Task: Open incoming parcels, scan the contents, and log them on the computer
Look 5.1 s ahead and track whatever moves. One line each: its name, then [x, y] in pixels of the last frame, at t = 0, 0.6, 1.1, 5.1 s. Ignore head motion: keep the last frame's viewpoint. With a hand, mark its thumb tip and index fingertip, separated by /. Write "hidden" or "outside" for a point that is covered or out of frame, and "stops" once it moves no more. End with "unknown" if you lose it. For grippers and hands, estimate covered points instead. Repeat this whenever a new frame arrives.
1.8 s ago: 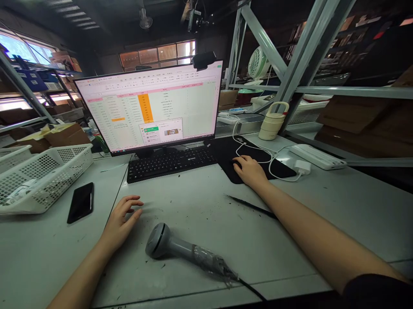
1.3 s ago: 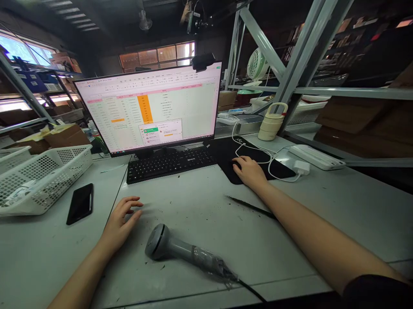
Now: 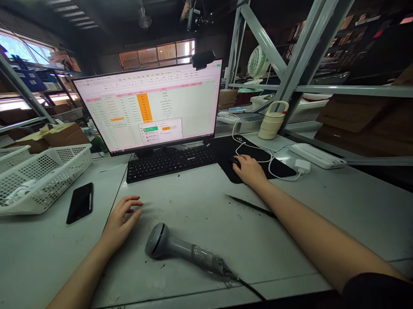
black computer mouse: [237, 163] [236, 162] [236, 162] [241, 181]

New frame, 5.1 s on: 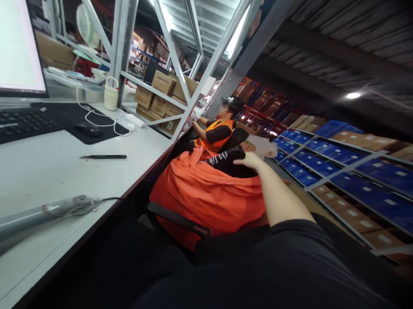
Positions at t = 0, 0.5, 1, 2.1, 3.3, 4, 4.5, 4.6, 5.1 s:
gray barcode scanner: [29, 220] [29, 220] hidden [57, 176] [66, 178] stops
black plastic parcel with shipping label: [227, 160] [175, 189] hidden hidden hidden outside outside outside hidden
slim black utility knife: [105, 157] [105, 157] [105, 157] [105, 157] [105, 157] [105, 157] [88, 148] [83, 161] hidden

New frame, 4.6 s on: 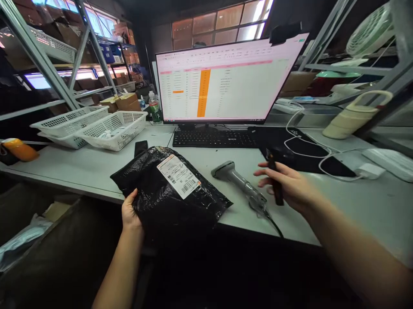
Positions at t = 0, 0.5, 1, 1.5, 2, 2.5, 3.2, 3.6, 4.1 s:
black plastic parcel with shipping label: [172, 194] [166, 201] [191, 219] [182, 197] [179, 196] [174, 199] [177, 220] [181, 219] [184, 217]
slim black utility knife: [275, 179] [227, 185] [223, 201] [236, 180] [238, 151] [233, 172] [228, 186] [224, 171] [251, 169]
left hand: [139, 188]/[144, 179] [103, 199]/[125, 188] [167, 209]/[173, 179] [168, 175]/[176, 173] [189, 235]/[176, 192] [186, 204]/[176, 185] [197, 189]/[188, 197] [195, 173]/[186, 182] [196, 172]/[188, 180]
right hand: [262, 168]/[260, 166] [197, 188]/[207, 180] [209, 212]/[208, 201] [207, 185]/[199, 163] [203, 149]/[206, 148] [200, 173]/[204, 158] [206, 183]/[201, 175] [200, 170]/[201, 163] [215, 180]/[215, 184]

